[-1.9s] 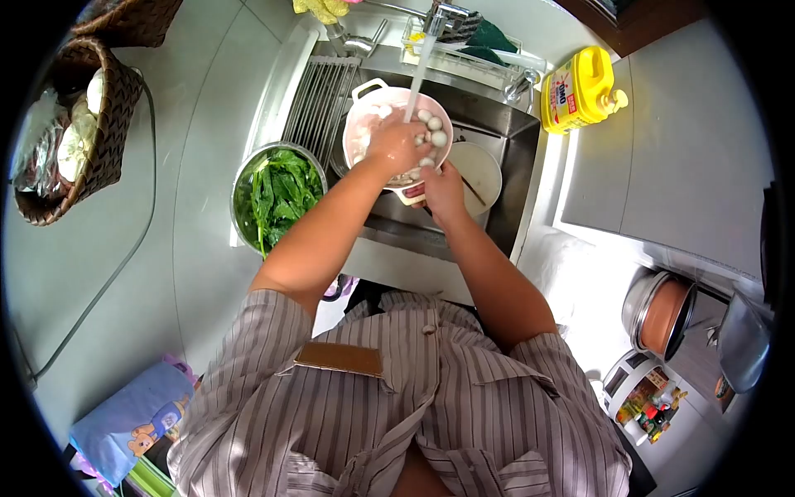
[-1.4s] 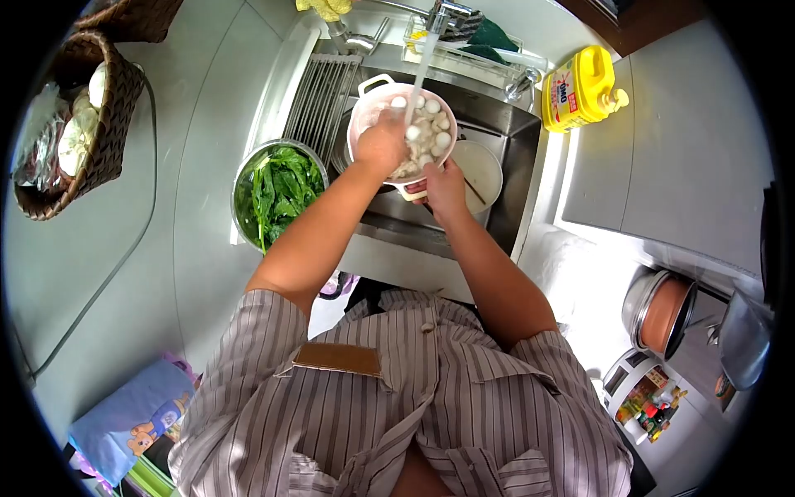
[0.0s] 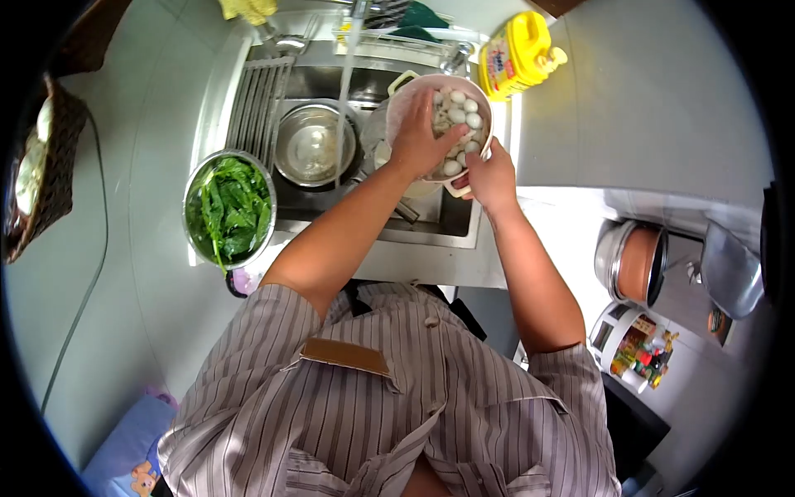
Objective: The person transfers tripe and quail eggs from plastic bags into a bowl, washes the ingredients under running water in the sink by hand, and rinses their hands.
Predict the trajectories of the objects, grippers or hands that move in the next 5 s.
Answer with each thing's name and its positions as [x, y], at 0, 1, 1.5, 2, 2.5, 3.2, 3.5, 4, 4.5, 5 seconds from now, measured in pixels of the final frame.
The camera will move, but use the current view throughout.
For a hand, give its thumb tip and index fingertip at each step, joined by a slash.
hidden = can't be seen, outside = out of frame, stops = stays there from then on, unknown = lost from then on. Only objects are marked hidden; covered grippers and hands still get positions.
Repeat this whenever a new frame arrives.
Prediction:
pink two-handled bowl of tripe and quail eggs: [442, 128] [486, 115] [361, 125] [378, 112] [465, 182] [579, 290] [580, 278] stops
clear plastic bag: [553, 242] [553, 242] [553, 242] [553, 242] [553, 242] [553, 242] [567, 283] [509, 331] [249, 313] [268, 275]
left hand: [464, 130]/[427, 87] [492, 103]/[465, 72] [308, 83]/[306, 79] [300, 49]/[306, 31] [411, 132]/[414, 140] [515, 298]/[539, 254] [512, 257]/[512, 252] [464, 294]/[465, 282] [270, 341]/[263, 326] [280, 285]/[269, 278]
right hand: [469, 154]/[472, 144] [519, 136]/[536, 120] [385, 154]/[380, 152] [403, 137]/[399, 139] [492, 220]/[483, 217] [573, 314]/[569, 309] [572, 302]/[567, 297] [478, 306]/[498, 270] [279, 291]/[281, 283] [291, 308]/[284, 295]

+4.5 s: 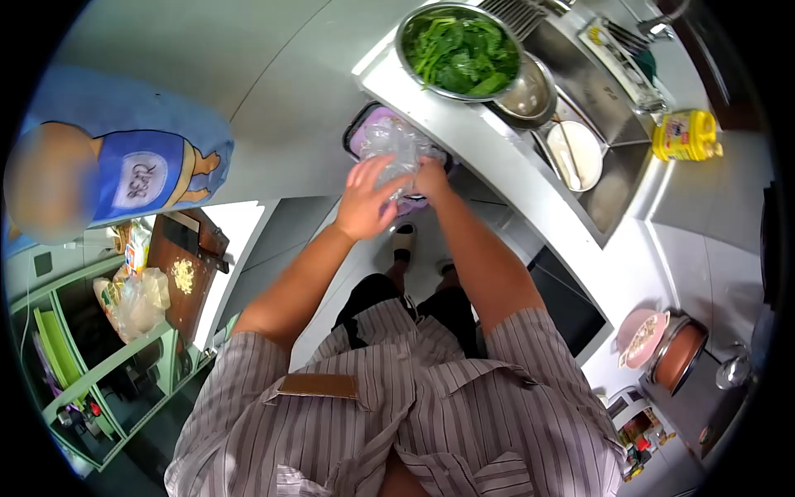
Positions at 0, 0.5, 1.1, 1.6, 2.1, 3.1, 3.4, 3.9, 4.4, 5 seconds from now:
clear plastic bag: [397, 152] [407, 150] [430, 168] hidden hidden hidden hidden hidden hidden hidden
metal faucet lever handle: hidden hidden outside outside [580, 7] [580, 7] [580, 7] [580, 7] [580, 7] [582, 0]
left hand: [392, 199]/[407, 174] [409, 168]/[395, 158] [416, 107]/[415, 104] [577, 6]/[566, 9] [576, 69]/[565, 74] [604, 63]/[601, 84] [595, 55]/[584, 72] [590, 48]/[586, 61] [598, 65]/[612, 83] [573, 10]/[579, 3]
right hand: [406, 172]/[409, 168] [444, 181]/[449, 163] [576, 163]/[581, 151] [616, 106]/[611, 100] [573, 63]/[553, 64] [581, 67]/[577, 68] [589, 59]/[581, 51] [609, 51]/[590, 45] [601, 37]/[598, 29] [632, 117]/[630, 126]

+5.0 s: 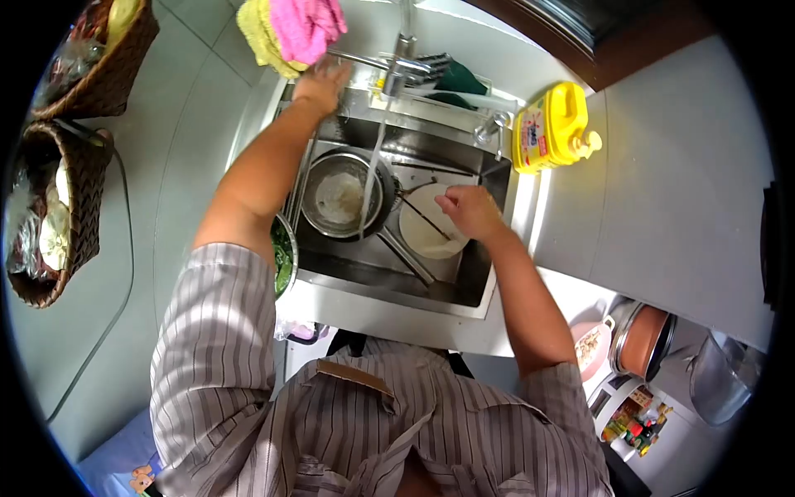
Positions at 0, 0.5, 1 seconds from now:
left hand: [338, 94]/[346, 72] [395, 197]/[394, 178] [413, 282]/[427, 256]
right hand: [438, 200]/[446, 204] [424, 234]/[420, 231] [454, 300]/[454, 290]

